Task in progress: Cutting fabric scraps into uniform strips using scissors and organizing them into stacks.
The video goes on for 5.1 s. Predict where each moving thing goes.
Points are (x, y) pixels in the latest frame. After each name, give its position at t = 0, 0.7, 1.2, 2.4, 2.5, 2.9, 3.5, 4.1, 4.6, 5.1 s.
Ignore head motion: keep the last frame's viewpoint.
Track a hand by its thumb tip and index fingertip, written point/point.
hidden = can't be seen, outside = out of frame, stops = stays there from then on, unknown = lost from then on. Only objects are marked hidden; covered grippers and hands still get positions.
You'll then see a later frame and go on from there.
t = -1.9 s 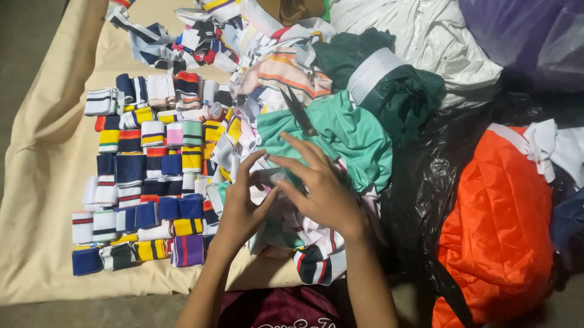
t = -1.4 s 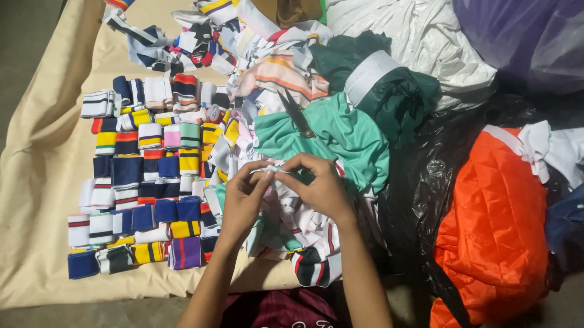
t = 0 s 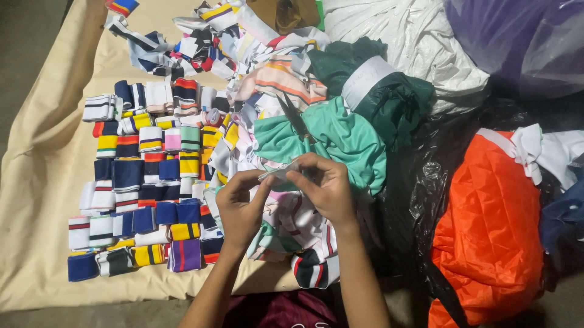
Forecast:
mint green fabric strip with white end: (278, 182) (293, 208) (282, 193) (263, 208) (261, 210) (269, 198) (281, 192) stops
black scissors with red handles: (301, 130) (301, 130) (301, 130) (313, 143) (313, 142) (312, 146) (311, 146) (317, 148) (305, 173) (299, 176)
left hand: (272, 179)/(268, 174) (289, 218)/(280, 203) (282, 154)/(285, 155) (256, 155)/(262, 164) (256, 157)/(262, 165) (270, 142)/(271, 152) (286, 145)/(284, 150) (287, 145)/(286, 147) (286, 144)/(286, 150) (281, 143)/(281, 152)
right hand: (285, 174)/(292, 170) (315, 204)/(321, 199) (295, 154)/(298, 154) (320, 186)/(331, 174) (318, 187)/(330, 175) (320, 184)/(323, 173) (315, 170)/(313, 173) (318, 167)/(311, 182) (287, 209)/(307, 201) (282, 218)/(305, 208)

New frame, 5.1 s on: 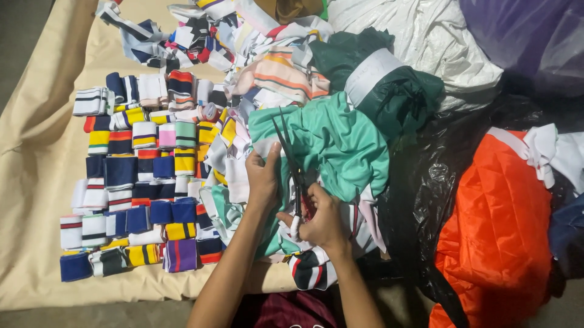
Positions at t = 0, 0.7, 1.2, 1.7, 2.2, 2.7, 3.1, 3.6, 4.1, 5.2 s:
mint green fabric strip with white end: (282, 191) (280, 193) (281, 194) (282, 195) (282, 195) (282, 193) (282, 194) (281, 195) (281, 195) (264, 204)
black scissors with red handles: (297, 179) (296, 180) (296, 181) (296, 181) (297, 181) (297, 180) (297, 180) (306, 179) (301, 183) (302, 193)
left hand: (280, 140)/(279, 149) (276, 140)/(276, 149) (279, 142)/(278, 149) (279, 146)/(278, 151) (279, 146)/(279, 149) (279, 147)/(279, 150) (279, 147)/(279, 150) (280, 148)/(279, 149) (282, 144)/(280, 148) (276, 172)/(272, 173)
right hand: (279, 217)/(304, 207) (280, 220)/(303, 207) (281, 221)/(305, 209) (280, 219)/(304, 208) (280, 218)/(304, 210) (280, 217)/(303, 210) (283, 216)/(304, 211) (287, 216)/(305, 209) (282, 219)/(304, 211) (295, 238)/(317, 219)

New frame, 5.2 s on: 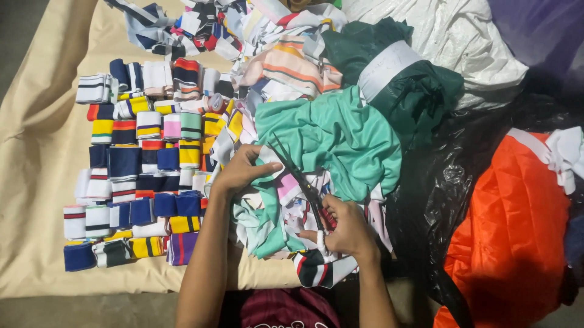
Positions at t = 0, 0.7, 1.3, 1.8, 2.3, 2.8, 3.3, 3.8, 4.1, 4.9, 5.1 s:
right hand: (301, 236)/(323, 217) (302, 237)/(324, 219) (302, 233)/(323, 219) (301, 235)/(321, 218) (300, 241)/(332, 225) (316, 239)/(324, 215) (304, 233)/(325, 216) (311, 235)/(324, 217) (305, 232)/(324, 216) (303, 231)/(324, 215) (313, 228)/(324, 214)

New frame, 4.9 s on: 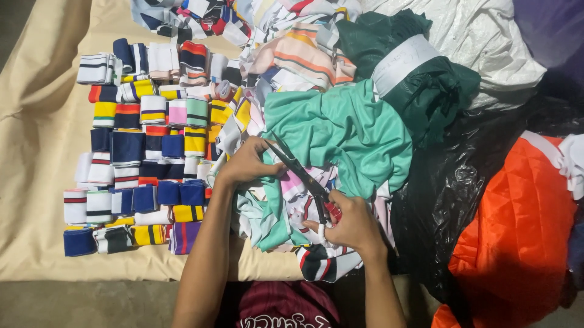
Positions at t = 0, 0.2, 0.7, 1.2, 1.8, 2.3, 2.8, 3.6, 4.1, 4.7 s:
left hand: (288, 169)/(286, 166) (289, 169)/(287, 165) (289, 170)/(288, 165) (285, 156)/(291, 148) (286, 160)/(290, 152) (286, 161)/(290, 151) (284, 162)/(288, 153) (287, 165)/(291, 157) (285, 164)/(285, 164) (285, 160)/(289, 158)

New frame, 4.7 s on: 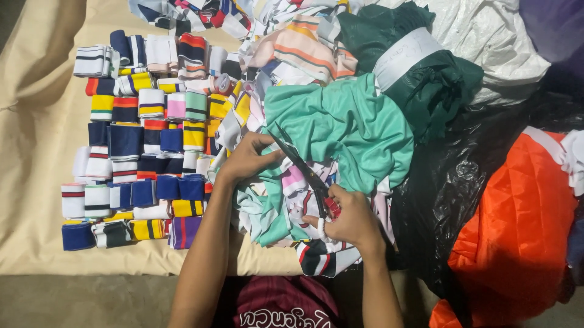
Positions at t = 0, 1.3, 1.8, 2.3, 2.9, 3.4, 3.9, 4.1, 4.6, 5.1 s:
mint green fabric strip with white end: (274, 192) (299, 171) (311, 163) (319, 154) (300, 167) (297, 169) (296, 178) (304, 191) (288, 178) (296, 160)
black scissors with red handles: (312, 179) (340, 119) stops
left hand: (285, 155)/(288, 154) (316, 164)/(319, 159) (318, 191)/(308, 160) (282, 215)/(278, 227) (290, 184)/(297, 188) (278, 167)/(295, 187) (293, 185)/(304, 197) (307, 201)/(318, 211) (263, 174)/(266, 180) (267, 151)/(270, 149)
right hand: (305, 221)/(329, 206) (317, 166)/(317, 165) (347, 138)/(347, 138) (386, 89)/(387, 94) (287, 178)/(290, 177) (282, 201)/(286, 201) (298, 206)/(311, 170) (306, 218)/(315, 171) (311, 173)/(310, 162) (329, 167)/(328, 166)

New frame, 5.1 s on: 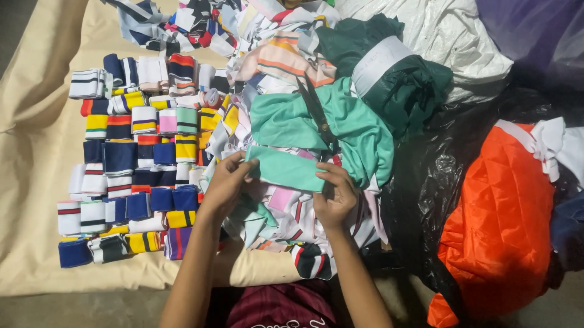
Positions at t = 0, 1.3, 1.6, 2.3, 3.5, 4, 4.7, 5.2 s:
mint green fabric strip with white end: (286, 169) (291, 187) (295, 185) (288, 180) (245, 164) (197, 137) (202, 137) (213, 153)
left hand: (257, 163)/(260, 161) (301, 194)/(299, 181) (287, 197)/(292, 171) (288, 180)/(294, 184) (234, 181)/(227, 169) (264, 180)/(243, 158) (261, 175)/(240, 160) (234, 176)/(217, 165)
right hand: (317, 175)/(315, 174) (296, 186)/(303, 180) (296, 183)/(302, 183) (294, 186)/(297, 185) (250, 166)/(253, 158) (199, 138)/(200, 127) (202, 131)/(200, 126) (209, 156)/(212, 147)

